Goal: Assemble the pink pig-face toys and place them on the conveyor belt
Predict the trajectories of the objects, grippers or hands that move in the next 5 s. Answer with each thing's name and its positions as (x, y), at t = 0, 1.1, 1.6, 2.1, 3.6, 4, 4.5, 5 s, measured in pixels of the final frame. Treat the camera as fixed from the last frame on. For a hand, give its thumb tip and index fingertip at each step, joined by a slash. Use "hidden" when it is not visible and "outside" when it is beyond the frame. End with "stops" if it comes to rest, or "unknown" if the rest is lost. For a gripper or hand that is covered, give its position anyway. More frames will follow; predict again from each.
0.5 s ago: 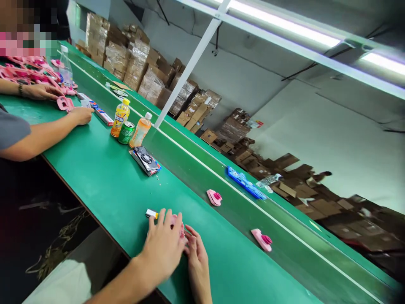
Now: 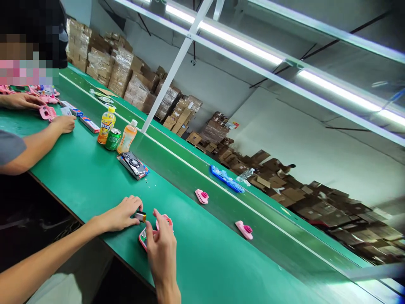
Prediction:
left hand: (139, 219)/(140, 215) (143, 219)/(147, 215) (140, 213)/(141, 208) (143, 225)/(147, 216) (143, 233)/(145, 239) (139, 252)/(150, 244) (138, 249)/(146, 243) (138, 247)/(145, 238)
right hand: (150, 226)/(152, 213) (141, 222)/(136, 222) (160, 289)/(146, 276) unknown

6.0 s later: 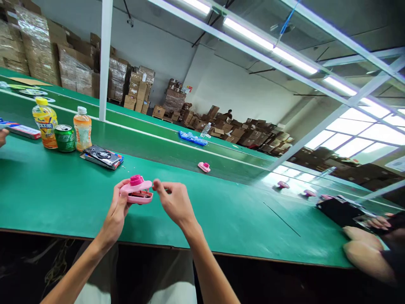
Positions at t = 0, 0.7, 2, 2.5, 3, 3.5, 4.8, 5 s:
pink pig-face toy camera: (137, 191) (151, 195) (173, 159) (180, 154) (187, 168) stops
pink pig-face toy camera: hidden hidden hidden (37, 162) (48, 172) (119, 195) (131, 213) (131, 213)
yellow adhesive backing paper: hidden hidden hidden (4, 156) (45, 177) (82, 197) (116, 199) (112, 201)
left hand: (126, 186)/(132, 179) (137, 192)/(138, 187) (109, 205)/(108, 195) (109, 200)/(113, 201) (60, 179)/(51, 156) (132, 197)/(117, 188) (126, 201)/(124, 206) (125, 200)/(126, 208)

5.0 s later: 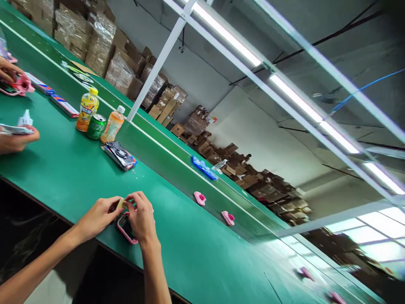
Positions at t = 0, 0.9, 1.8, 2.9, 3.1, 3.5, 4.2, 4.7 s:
pink pig-face toy camera: (128, 227) (128, 227) (139, 218) (135, 218) (135, 219) (135, 222) (135, 209) (148, 200)
yellow adhesive backing paper: (121, 204) (167, 298) hidden hidden hidden hidden hidden hidden
left hand: (127, 206)/(124, 213) (125, 207)/(127, 197) (134, 233)/(151, 224) (128, 223)/(129, 226) (124, 235)/(132, 229) (122, 236)/(129, 232) (126, 218)/(129, 203) (140, 188)/(151, 186)
right hand: (128, 201)/(123, 202) (167, 272)/(163, 272) (135, 234)/(129, 231) (136, 237)/(124, 227) (135, 241)/(126, 223) (158, 213)/(154, 219) (134, 195)/(135, 197) (147, 187)/(141, 183)

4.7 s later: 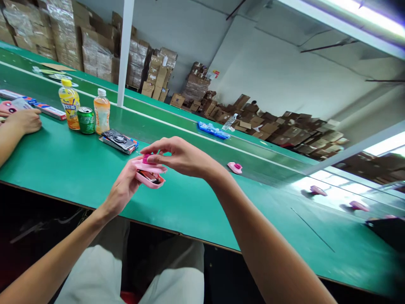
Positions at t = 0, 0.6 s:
right hand: (145, 158)/(139, 157) (149, 176)/(151, 169)

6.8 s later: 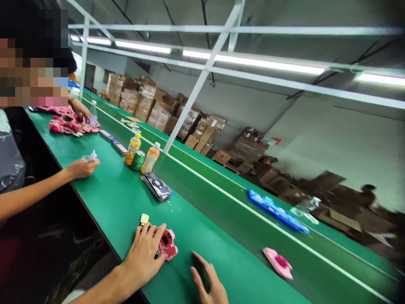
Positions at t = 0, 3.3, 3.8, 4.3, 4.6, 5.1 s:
pink pig-face toy camera: (165, 244) (172, 266) (172, 266) (170, 269) (170, 267) (165, 270)

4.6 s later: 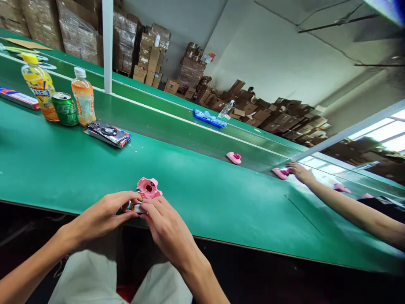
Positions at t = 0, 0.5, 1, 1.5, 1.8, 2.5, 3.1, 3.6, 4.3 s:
pink pig-face toy camera: (146, 195) (143, 199) (145, 196) (145, 196) (145, 198) (131, 170) (127, 162) (136, 162) (141, 170)
left hand: (134, 212)/(146, 198) (133, 198)/(138, 202) (134, 205)/(138, 203) (134, 213)/(139, 207) (133, 214)/(138, 210) (117, 178)/(123, 163) (109, 153)/(130, 151) (119, 157)/(130, 151) (124, 162)/(131, 157)
right hand: (141, 210)/(133, 207) (148, 211)/(135, 204) (147, 212)/(138, 205) (151, 215)/(147, 211) (141, 180)/(158, 189) (133, 162)/(131, 164) (130, 145)/(137, 149) (134, 170)/(135, 170) (142, 181)/(142, 173)

